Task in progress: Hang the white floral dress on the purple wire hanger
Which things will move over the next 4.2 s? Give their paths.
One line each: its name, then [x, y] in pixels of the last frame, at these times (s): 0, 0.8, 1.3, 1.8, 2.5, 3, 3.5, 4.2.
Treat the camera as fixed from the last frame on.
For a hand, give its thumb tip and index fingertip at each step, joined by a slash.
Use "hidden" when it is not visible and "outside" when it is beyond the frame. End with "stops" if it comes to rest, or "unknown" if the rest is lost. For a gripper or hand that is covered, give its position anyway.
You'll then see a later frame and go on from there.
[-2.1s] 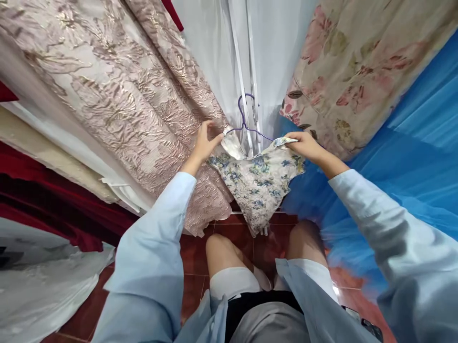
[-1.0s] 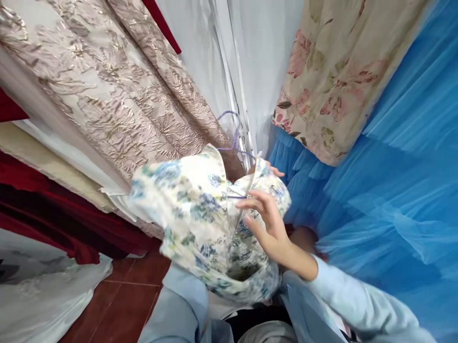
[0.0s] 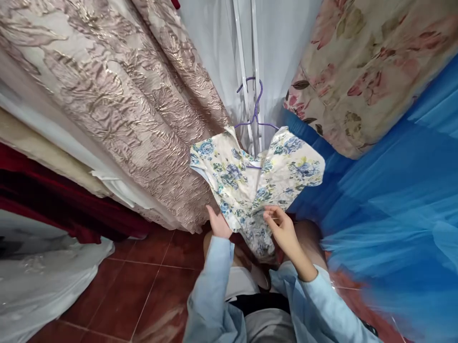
white floral dress: [254, 189] [261, 184] [268, 178] [263, 174] [264, 180] [260, 168] [276, 183] [309, 241]
left hand: [218, 205]/[235, 198] [236, 214]/[230, 206] [264, 220]/[267, 220] [275, 226]/[277, 225] [260, 139]/[258, 145] [197, 125]/[200, 128] [230, 171]/[232, 177] [283, 234]/[286, 242]
right hand: [263, 213]/[263, 210] [257, 212]/[261, 217] [263, 219]/[266, 226] [260, 138]/[267, 149] [253, 143]/[263, 154] [262, 180]/[263, 186] [248, 205]/[251, 195] [302, 219]/[301, 218]

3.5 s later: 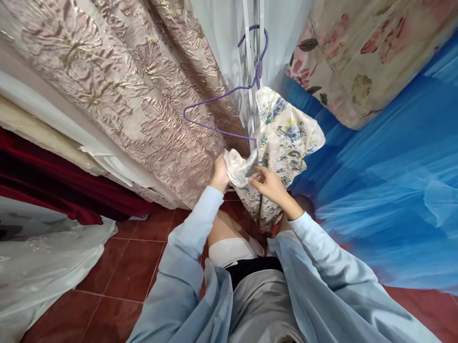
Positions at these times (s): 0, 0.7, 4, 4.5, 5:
white floral dress: [276, 157] [308, 204] [245, 161] [246, 152] [249, 157]
left hand: [229, 146]/[231, 153] [284, 200]/[285, 210] unknown
right hand: [248, 179]/[250, 170] [303, 183]/[302, 184] [258, 188]/[263, 189] [257, 196]/[258, 200] [257, 129]/[258, 132]

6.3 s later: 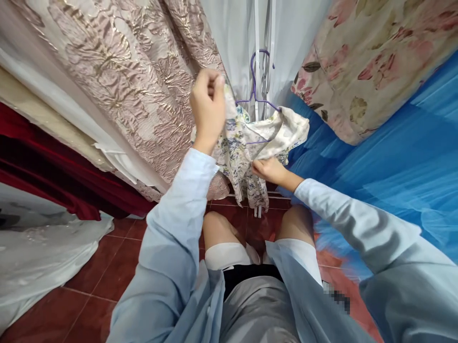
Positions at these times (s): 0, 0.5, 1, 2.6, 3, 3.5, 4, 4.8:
white floral dress: [250, 152] [257, 184] [278, 198] [256, 154] [257, 155] [262, 163] [221, 196] [261, 170]
purple wire hanger: [253, 99] [253, 99] [253, 99] [253, 99] [253, 99] [254, 97] [202, 125] [293, 73]
left hand: [225, 78]/[223, 87] [220, 156]/[220, 157] [267, 192]/[265, 196] [209, 120]/[210, 121] [213, 112]/[212, 113] [235, 104]/[231, 109] [208, 119]/[212, 129] [305, 76]/[309, 100]
right hand: [252, 166]/[256, 169] [236, 166]/[237, 158] [283, 160]/[281, 163] [281, 123]/[284, 133] [271, 128]/[277, 136] [300, 126]/[305, 137] [249, 202]/[230, 186] [293, 201]/[284, 197]

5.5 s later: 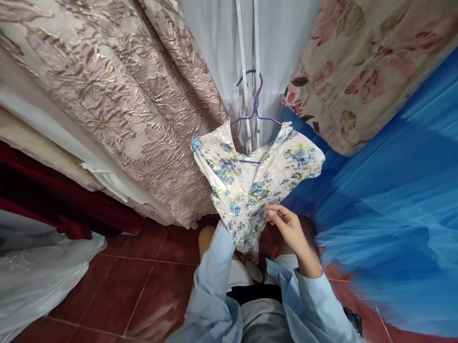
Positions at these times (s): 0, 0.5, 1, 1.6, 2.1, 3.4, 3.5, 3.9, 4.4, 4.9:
white floral dress: [252, 186] [258, 182] [263, 169] [269, 169] [264, 176] [261, 166] [257, 166] [272, 182] [289, 220] [292, 251]
right hand: [269, 210]/[265, 208] [256, 205]/[260, 209] [263, 207]/[266, 211] [268, 205]/[271, 211] [269, 167]/[267, 173] [256, 181]/[261, 190] [255, 186]/[261, 197] [247, 189]/[245, 177] [278, 208]/[273, 208] [297, 211]/[267, 212]

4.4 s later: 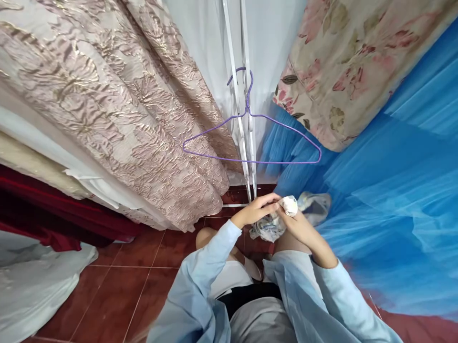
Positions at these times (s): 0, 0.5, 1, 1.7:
white floral dress: [286, 217] [290, 247] [291, 228] [256, 218]
left hand: [281, 208]/[283, 203] [278, 248]/[281, 235] [236, 213]/[226, 224] [181, 179]/[186, 180]
right hand: [274, 206]/[270, 206] [293, 207]/[264, 211] [326, 185]/[300, 192] [282, 210]/[272, 209]

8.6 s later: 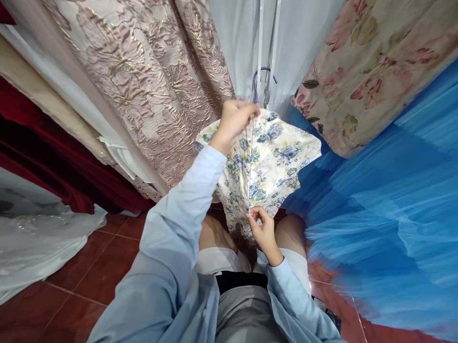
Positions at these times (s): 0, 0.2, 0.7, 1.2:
left hand: [259, 105]/[255, 116] [259, 123]/[251, 129] [247, 131]/[255, 125] [247, 121]/[250, 120]
right hand: [248, 215]/[249, 217] [250, 215]/[251, 216] [250, 127]/[250, 138] [250, 139]/[251, 146]

